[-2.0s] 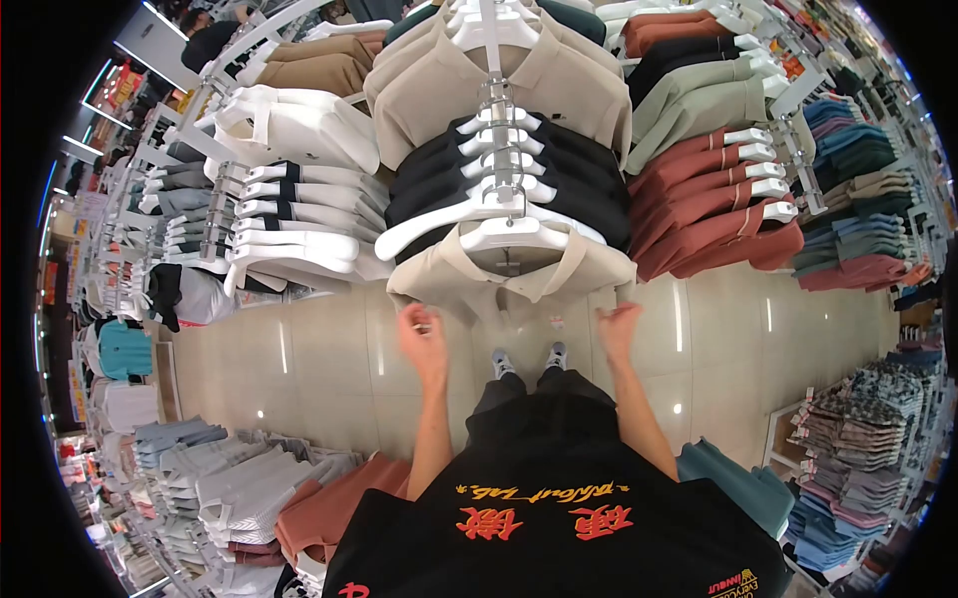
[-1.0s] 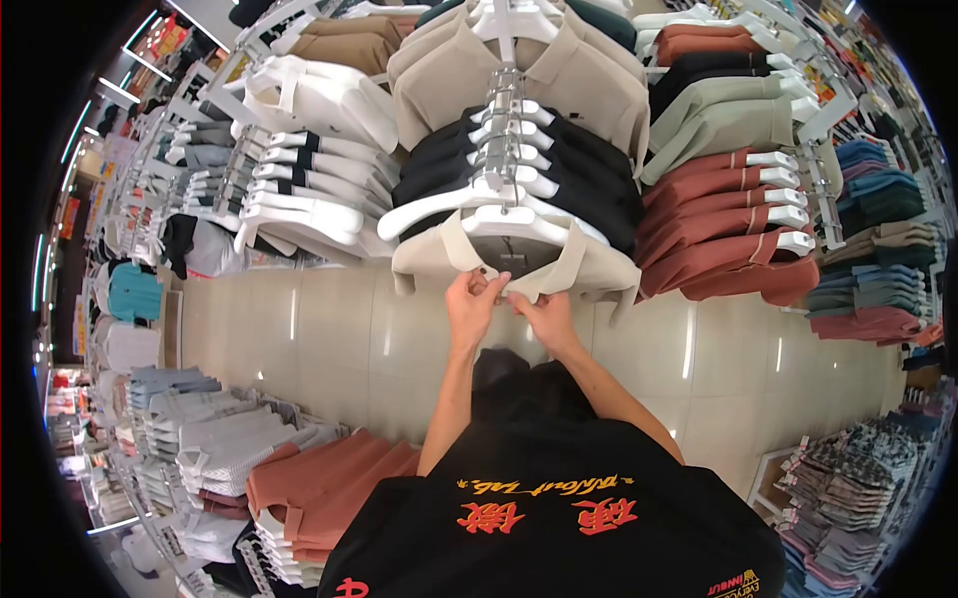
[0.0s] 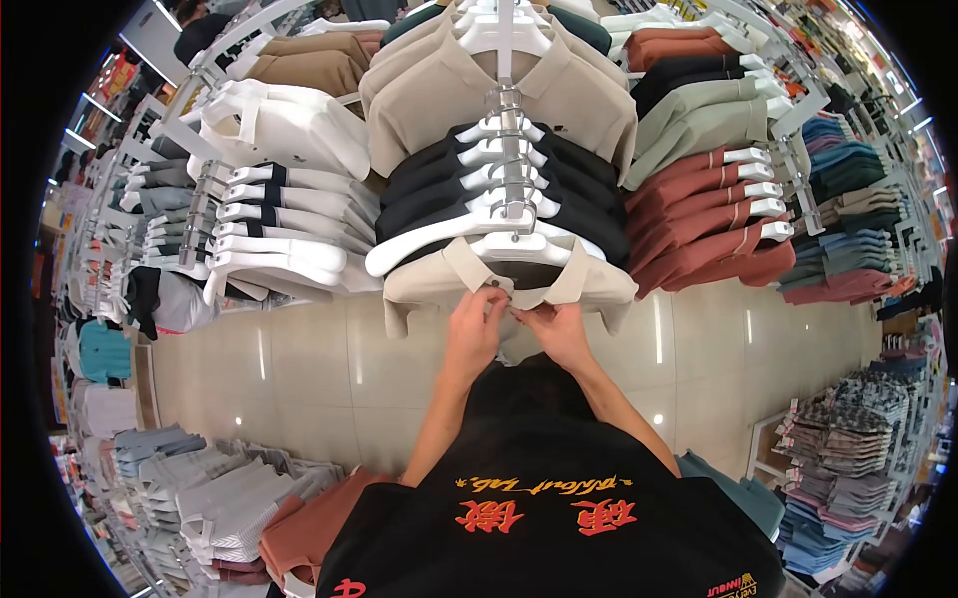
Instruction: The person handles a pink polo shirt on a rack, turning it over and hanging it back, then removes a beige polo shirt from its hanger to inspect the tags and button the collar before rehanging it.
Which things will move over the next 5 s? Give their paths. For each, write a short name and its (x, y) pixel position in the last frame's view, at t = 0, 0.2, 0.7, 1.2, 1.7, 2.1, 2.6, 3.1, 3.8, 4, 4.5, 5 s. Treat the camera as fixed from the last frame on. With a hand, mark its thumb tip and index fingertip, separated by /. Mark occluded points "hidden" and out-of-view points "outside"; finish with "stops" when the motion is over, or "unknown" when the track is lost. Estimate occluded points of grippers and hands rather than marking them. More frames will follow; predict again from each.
beige polo shirt on white hanger: (510, 289) (508, 289) (503, 290) (503, 290) (503, 293) (504, 292) (501, 295) (504, 294) (505, 285) (507, 296) (501, 332) (502, 335)
left hand: (501, 302)/(500, 294) (506, 309)/(504, 299) (502, 312)/(502, 300) (499, 307)/(499, 297) (506, 319)/(506, 310) (505, 312)/(506, 312) (398, 302)/(380, 289) (398, 294)/(382, 272) (445, 310)/(433, 300) (447, 339)/(437, 332) (438, 405)/(432, 396) (424, 403)/(413, 386)
right hand: (516, 310)/(519, 286) (514, 309)/(516, 289) (509, 309)/(509, 302) (514, 306)/(511, 299) (519, 309)/(516, 306) (515, 317)/(516, 307) (604, 298)/(625, 284) (590, 300)/(609, 274) (559, 311)/(568, 298) (563, 338)/(568, 333) (572, 399)/(579, 386) (578, 393)/(593, 376)

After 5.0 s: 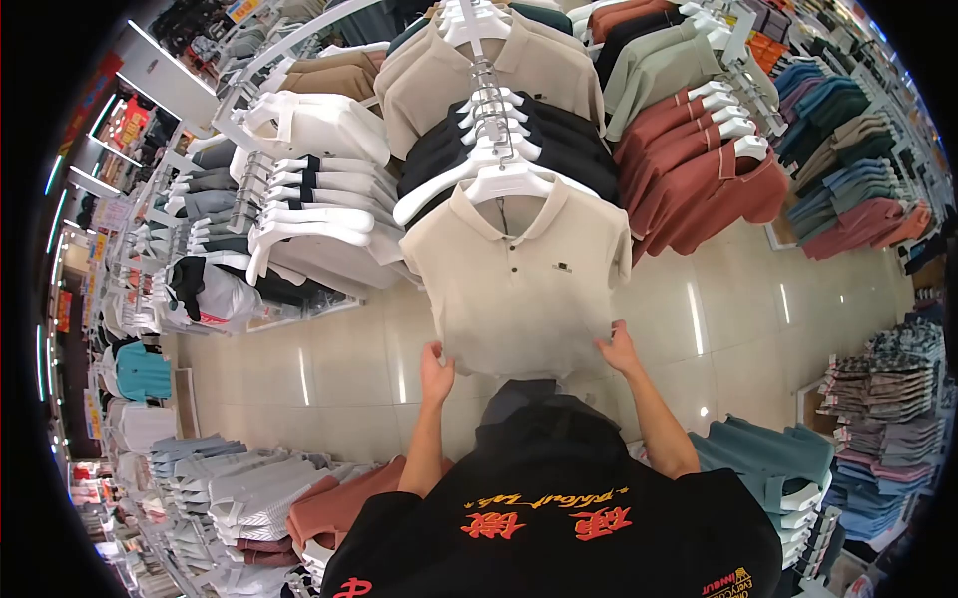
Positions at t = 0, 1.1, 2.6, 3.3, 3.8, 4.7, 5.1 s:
beige polo shirt on white hanger: (518, 284) (505, 221) (506, 210) stops
left hand: (450, 355)/(439, 341) (485, 229)/(486, 219) (500, 219)/(500, 212) (500, 224)/(499, 215) (508, 225)/(507, 216) (514, 231)/(516, 214) (517, 230)/(511, 215)
right hand: (598, 336)/(611, 320) (521, 240)/(521, 235) (513, 225)/(514, 222) (509, 227)/(513, 222) (520, 230)/(525, 225) (522, 221)/(531, 218) (520, 229)/(525, 225)

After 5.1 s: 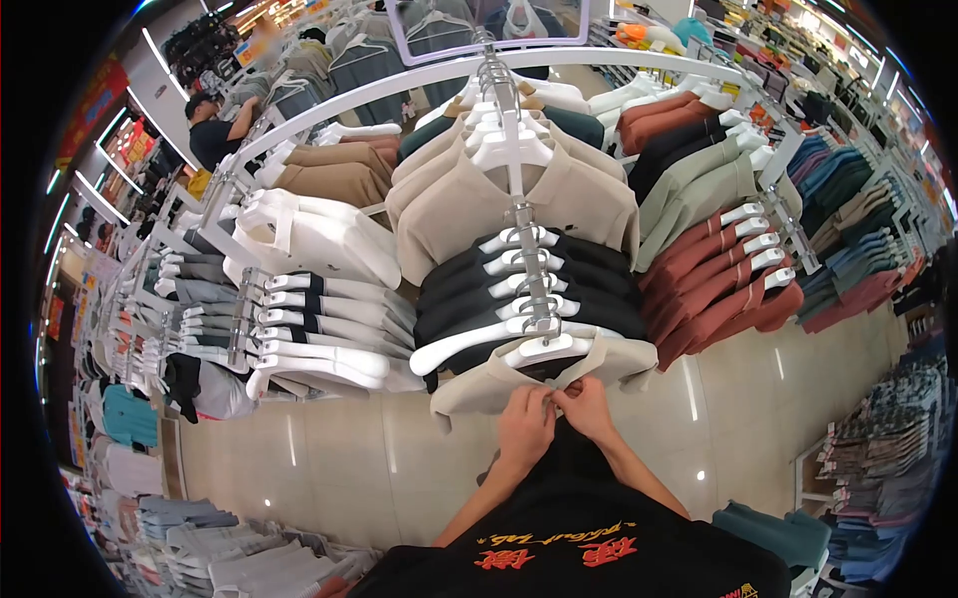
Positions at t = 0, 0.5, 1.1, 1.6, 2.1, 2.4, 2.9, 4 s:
left hand: (552, 403)/(548, 390) (557, 400)/(552, 386) (560, 393)/(556, 382) (553, 384)/(549, 379) (550, 384)/(545, 383) (547, 386)/(547, 387) (550, 391)/(542, 389) (526, 393)/(522, 382)
right hand: (551, 390)/(554, 383) (556, 390)/(558, 383) (559, 391)/(557, 383) (559, 388)/(558, 380) (556, 389)/(556, 381) (556, 394)/(558, 386) (557, 390)/(554, 389) (556, 415)/(550, 397)

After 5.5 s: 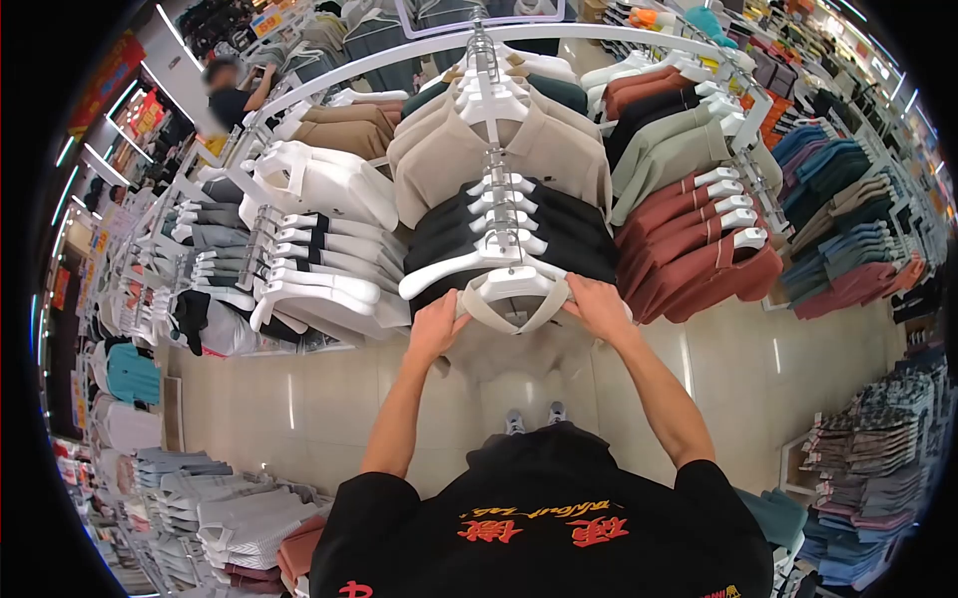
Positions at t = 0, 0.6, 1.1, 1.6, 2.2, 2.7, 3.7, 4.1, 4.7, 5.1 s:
beige polo shirt on white hanger: (518, 332) (514, 323) (528, 331) (572, 389) (583, 383) (540, 393) (616, 358) (612, 357) (558, 358) (512, 327)
left hand: (474, 314)/(455, 300) (444, 328)/(426, 314) (483, 352)/(461, 328) (627, 378)/(649, 339) (587, 417)/(598, 399) (614, 397)/(631, 375) (593, 439)/(602, 419) (596, 457)/(593, 391) (489, 397)/(493, 370) (431, 337)/(436, 317)
right hand: (559, 305)/(574, 286) (583, 309)/(597, 293) (624, 329)/(631, 309) (661, 329)/(664, 326) (728, 342)/(735, 332) (682, 340)/(685, 335) (655, 415)/(673, 408) (586, 408)/(598, 397) (561, 385)/(569, 365) (596, 304)/(594, 283)

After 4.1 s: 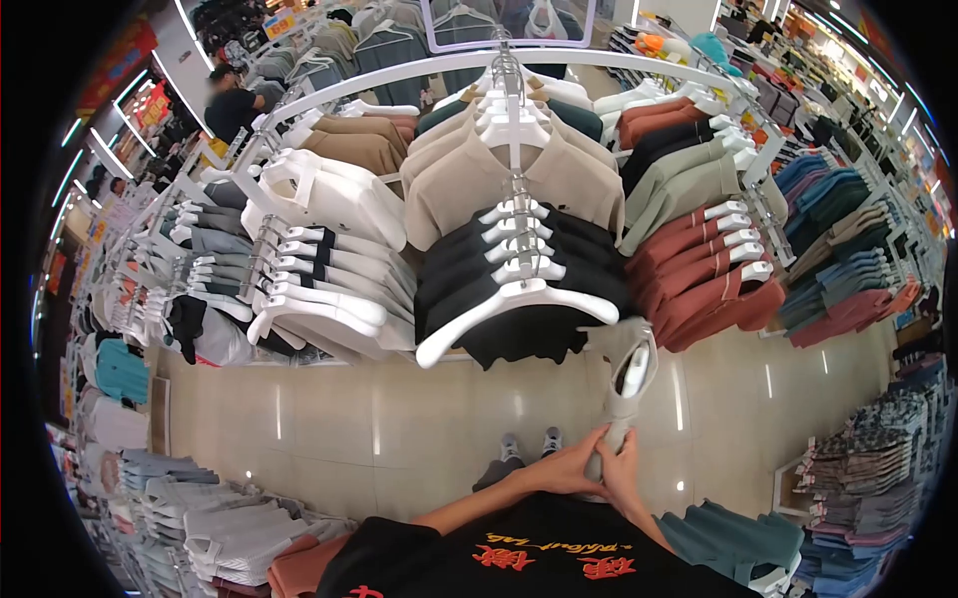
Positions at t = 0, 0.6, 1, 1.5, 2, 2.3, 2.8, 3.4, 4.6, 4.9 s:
beige polo shirt on white hanger: (624, 389) (572, 390) (527, 358) (528, 346) (524, 360) (525, 364) (524, 371) (520, 386) (527, 386) (531, 398)
left hand: (607, 487)/(604, 423) (501, 428)/(506, 400) (443, 366)/(449, 346) (447, 348)/(451, 328) (468, 379)/(461, 370) (460, 384)/(455, 380) (471, 411)/(464, 401) (485, 432)/(469, 414) (483, 460)/(475, 454) (463, 453)/(464, 448)
right hand: (597, 440)/(608, 428) (574, 416)/(583, 398) (612, 338)/(612, 317) (601, 337)/(605, 321) (580, 376)/(585, 361) (591, 377)/(595, 365) (588, 402)/(596, 392) (589, 423)/(593, 405) (592, 434)/(600, 428) (609, 433)/(601, 425)

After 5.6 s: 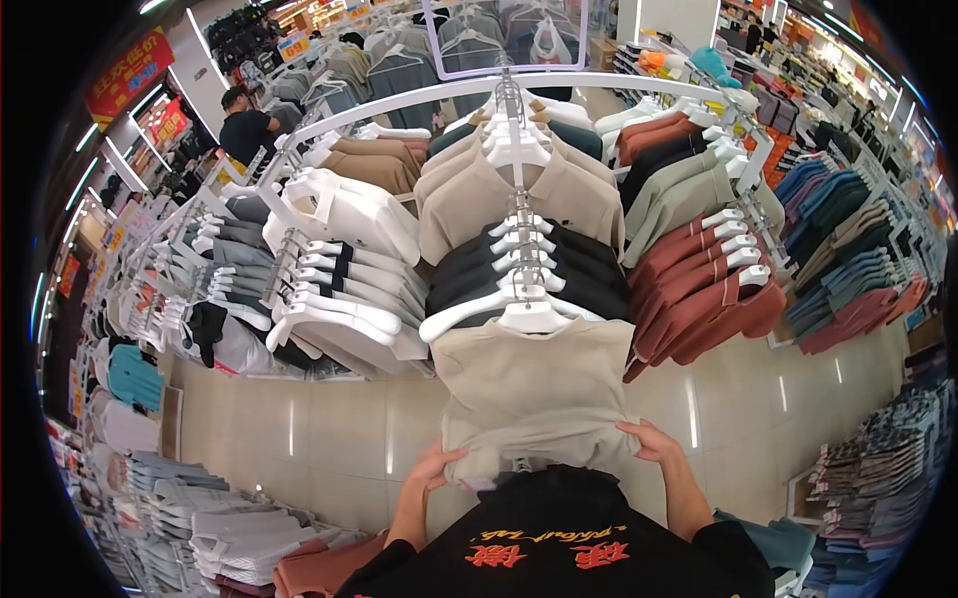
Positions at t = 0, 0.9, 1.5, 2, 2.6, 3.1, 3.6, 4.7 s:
beige polo shirt on white hanger: (536, 401) (535, 372) (533, 374) (531, 379) (536, 351) (576, 422) (645, 404) (651, 233)
left hand: (464, 451)/(467, 438) (450, 385)/(446, 375) (429, 384)/(423, 377) (465, 424)/(454, 402) (495, 338)/(491, 317) (559, 447)/(567, 412) (642, 483)/(650, 422) (503, 186)/(513, 178)
right hand: (618, 422)/(614, 423) (629, 370)/(627, 359) (638, 364)/(635, 362) (611, 402)/(625, 376) (575, 339)/(583, 314) (616, 415)/(617, 397) (645, 435)/(686, 412) (643, 170)/(636, 148)

